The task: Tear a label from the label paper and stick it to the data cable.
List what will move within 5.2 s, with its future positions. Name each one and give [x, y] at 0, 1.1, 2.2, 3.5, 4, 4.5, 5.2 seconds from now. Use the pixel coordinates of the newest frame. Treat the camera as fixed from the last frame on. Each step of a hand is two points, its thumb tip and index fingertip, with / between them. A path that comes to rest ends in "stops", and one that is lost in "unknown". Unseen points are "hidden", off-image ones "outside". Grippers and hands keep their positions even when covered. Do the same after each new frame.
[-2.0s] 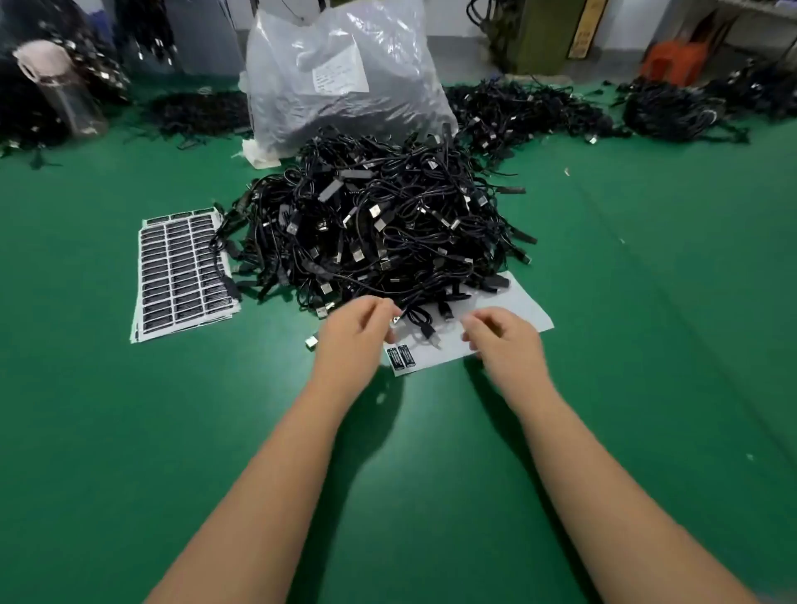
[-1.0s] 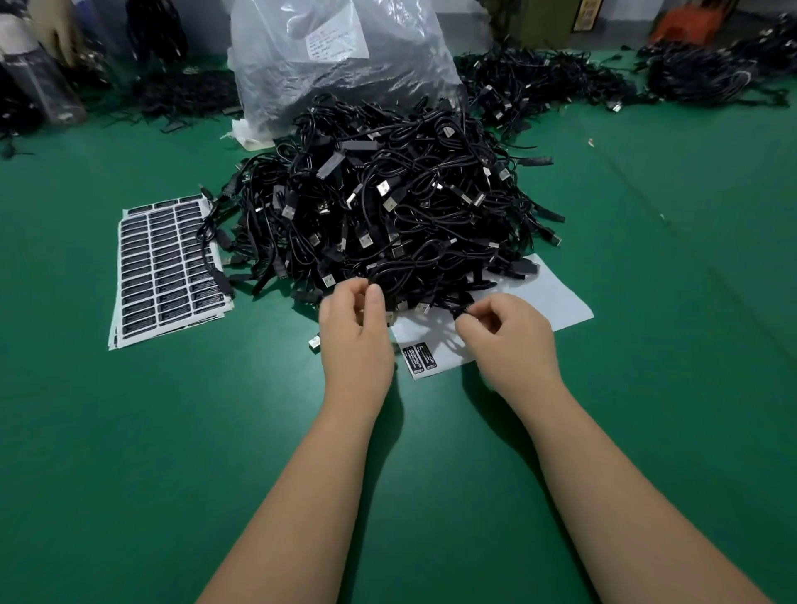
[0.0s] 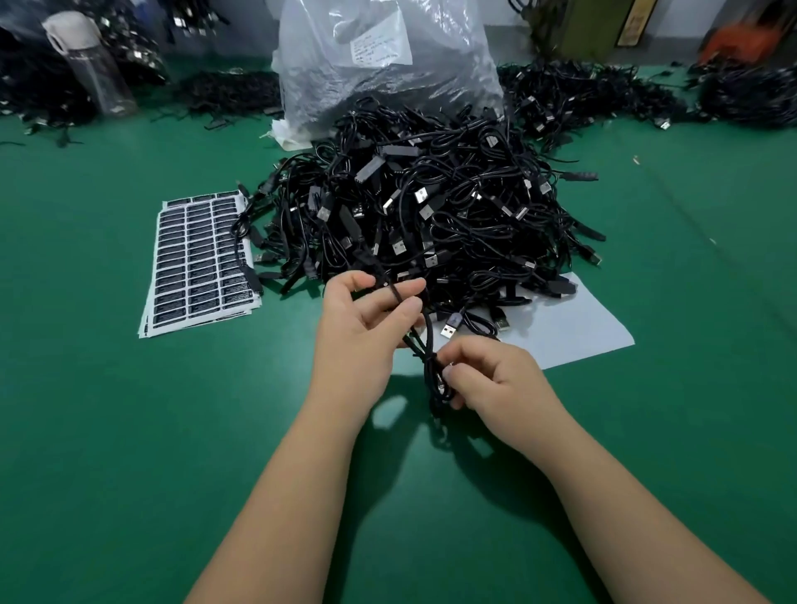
black bundled USB data cable: [430, 359] [292, 379] [292, 381] [295, 379] [296, 379] [312, 377] [323, 379]
small black printed label: [453, 374] [453, 374] [453, 374] [444, 386] [446, 386] [497, 312] [499, 305]
white label backing sheet: [542, 326] [542, 326] [542, 326] [550, 354] stops
left hand: [410, 299]/[381, 280] [430, 352]/[430, 360] [420, 338]/[427, 346] [425, 339]/[430, 371] [423, 338]/[426, 371] [426, 319]/[420, 373] [457, 340]/[457, 318]
right hand: [442, 368]/[432, 379] [460, 358]/[447, 346] [438, 359]/[432, 348] [431, 370]/[426, 359] [435, 368]/[430, 371] [502, 302]/[516, 313] [510, 300]/[513, 305]

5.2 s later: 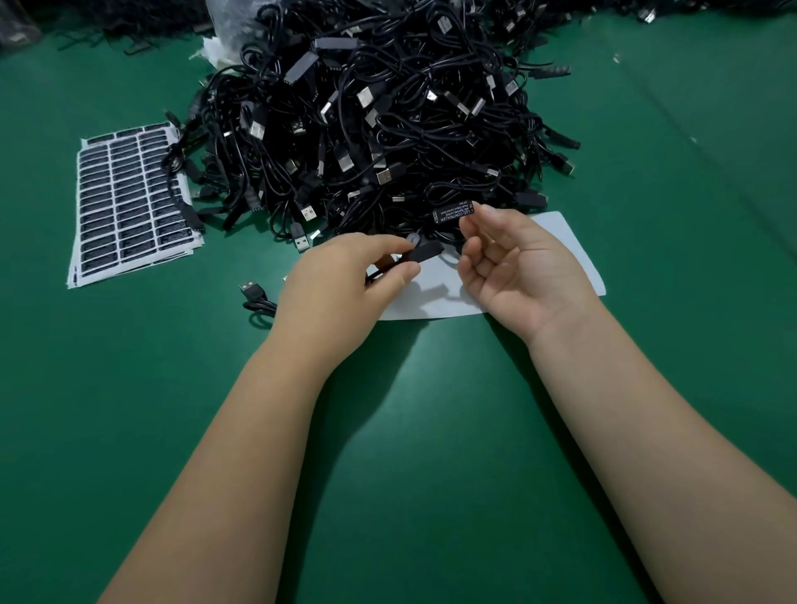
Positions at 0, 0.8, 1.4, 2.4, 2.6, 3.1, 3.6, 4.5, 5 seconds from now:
black bundled USB data cable: [268, 310] [275, 309] [272, 303] [294, 301] [296, 301] [303, 301] stops
small black printed label: [453, 212] [409, 210] [421, 267] [444, 226] [438, 229] stops
left hand: [413, 258]/[414, 236] [409, 217]/[421, 221] [417, 272]/[416, 287] [424, 259]/[436, 234] [428, 258]/[438, 232] [427, 245]/[431, 225] [428, 247]/[425, 220] [434, 243]/[430, 213] [434, 245]/[457, 228]
right hand: [469, 210]/[473, 215] [441, 222]/[423, 211] [418, 260]/[414, 250] [445, 220]/[455, 219] [438, 226]/[448, 223] [444, 217]/[449, 219] [446, 217]/[455, 216] [445, 215]/[450, 214] [444, 218]/[447, 221]

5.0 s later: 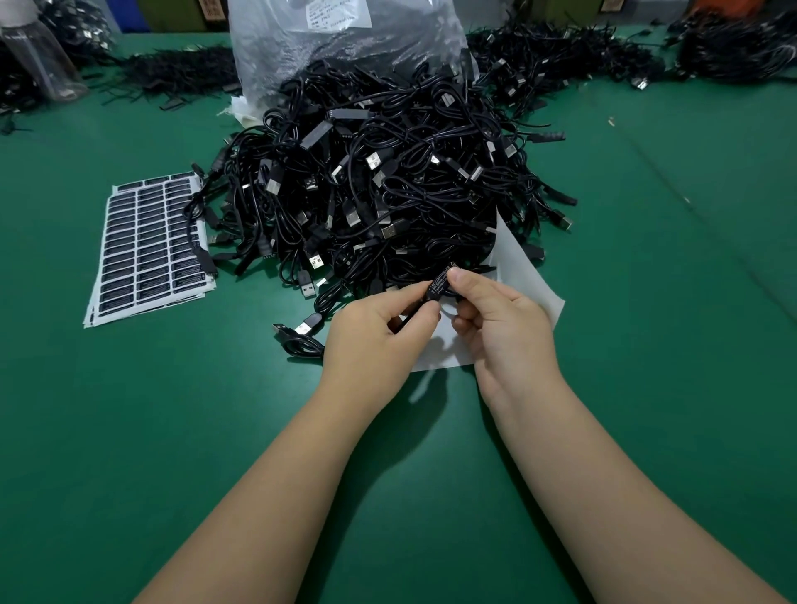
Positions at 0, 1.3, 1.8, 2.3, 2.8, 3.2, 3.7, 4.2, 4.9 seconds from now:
left hand: [433, 299]/[454, 285] [418, 296]/[433, 314] [425, 291]/[411, 337] [417, 301]/[415, 343] [419, 304]/[415, 345] [418, 303]/[413, 345] [414, 293]/[434, 316] [414, 291]/[439, 318] [407, 298]/[396, 336]
right hand: [443, 273]/[446, 277] [436, 278]/[439, 282] [434, 279]/[439, 284] [434, 280]/[440, 284] [434, 282]/[440, 286] [434, 284]/[441, 289] [461, 270]/[446, 265] [443, 285]/[425, 279] [431, 289]/[428, 290]

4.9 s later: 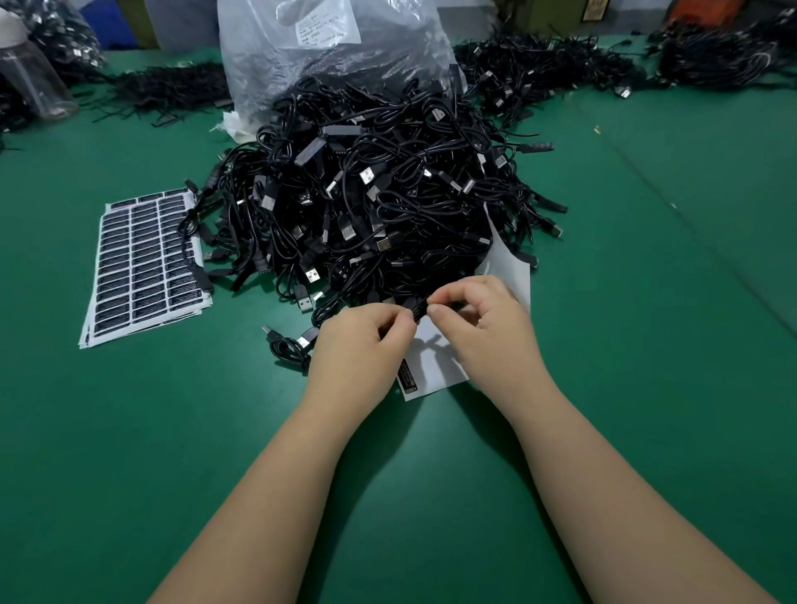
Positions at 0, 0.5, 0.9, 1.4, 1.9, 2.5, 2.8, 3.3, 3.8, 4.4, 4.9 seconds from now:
black bundled USB data cable: [295, 354] [297, 354] [302, 357] [303, 357] [299, 356] [305, 356] [303, 355] [301, 354] [301, 354] [305, 357] [144, 448]
left hand: [404, 310]/[395, 348] [409, 311]/[400, 353] [415, 314]/[408, 352] [413, 313]/[405, 347] [404, 301]/[396, 338] [411, 308]/[405, 348] [410, 306]/[432, 345] [409, 300]/[433, 334] [422, 315]/[430, 334] [415, 314]/[434, 337] [237, 306]/[243, 346]
right hand: [428, 301]/[425, 302] [426, 299]/[442, 282] [429, 299]/[447, 281] [427, 297]/[446, 281] [452, 287]/[435, 282] [437, 287]/[431, 324] [441, 282]/[423, 306] [433, 297]/[421, 295] [433, 303]/[424, 299] [430, 298]/[422, 297] [527, 267]/[478, 273]

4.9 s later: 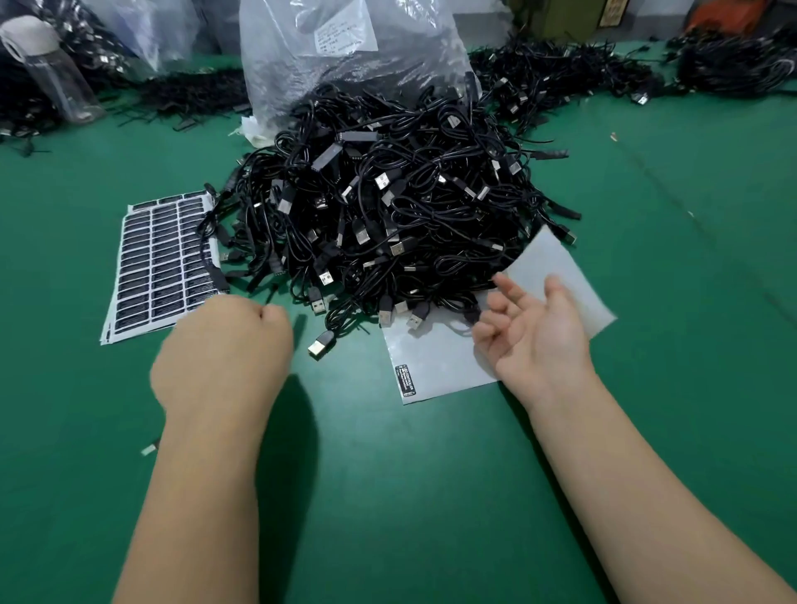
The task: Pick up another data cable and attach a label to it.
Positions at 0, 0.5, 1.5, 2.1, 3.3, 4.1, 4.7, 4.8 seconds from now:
black bundled USB data cable: [159, 443] [248, 390] stops
black bundled USB data cable: [344, 316] [341, 314] [337, 311] [319, 253] [281, 342] [319, 436] [351, 446] [343, 457]
white label backing sheet: [479, 330] [479, 330] [479, 330] [479, 330] [479, 330] [479, 330] [530, 336] [531, 321]
left hand: [252, 307]/[258, 346] [424, 342]/[400, 290] [339, 312]/[335, 306] [262, 232]/[269, 275] [193, 293]/[230, 300] [346, 298]/[334, 302] [396, 331]/[370, 337] [415, 361]/[373, 342]
right hand: [540, 273]/[490, 279] [575, 309]/[533, 268] [495, 299]/[489, 294] [505, 294]/[495, 291] [414, 376]/[414, 382] [431, 325]/[430, 324] [417, 354]/[409, 330] [419, 366]/[408, 332]

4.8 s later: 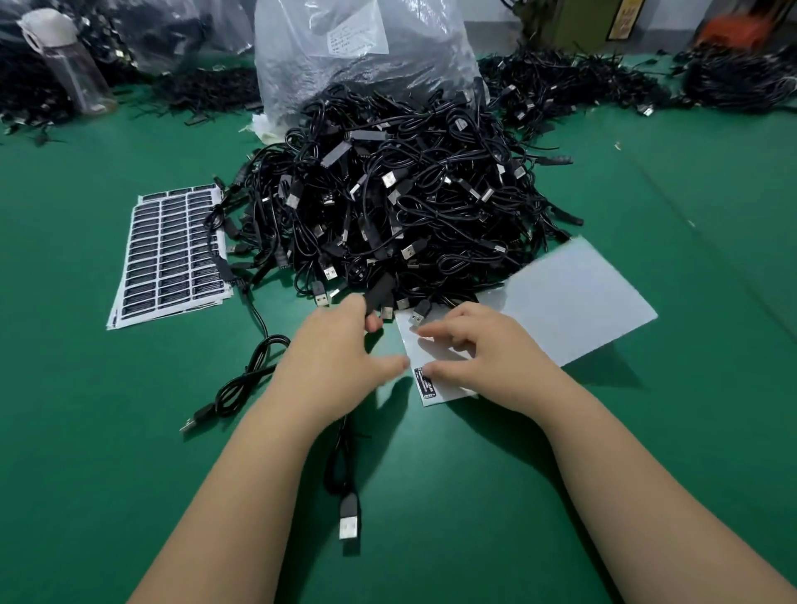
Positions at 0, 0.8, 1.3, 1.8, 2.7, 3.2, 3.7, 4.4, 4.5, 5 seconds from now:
black bundled USB data cable: [341, 446] [338, 447] [338, 445] [334, 447] [365, 446] [380, 429] [368, 434] [386, 438] [385, 437] [376, 442]
small black printed label: [425, 382] [416, 374] [416, 379] [452, 305] [457, 286] [424, 294] [435, 313] [446, 294] [440, 294] [432, 327]
white label backing sheet: [529, 318] [476, 323] [478, 322] [466, 356] stops
left hand: [414, 356]/[374, 336] [423, 374]/[385, 338] [422, 382]/[382, 342] [407, 304]/[377, 343] [427, 309]/[413, 319] [413, 305]/[368, 303] [416, 323]/[370, 308] [446, 314]/[392, 313] [439, 310]/[387, 311] [428, 337]/[388, 319]
right hand: [419, 362]/[409, 328] [415, 358]/[401, 341] [417, 367]/[408, 361] [462, 302]/[460, 295] [468, 287]/[470, 286] [461, 294]/[443, 297] [443, 294]/[439, 309] [454, 297]/[452, 303] [446, 298]/[440, 303] [427, 321]/[423, 313]

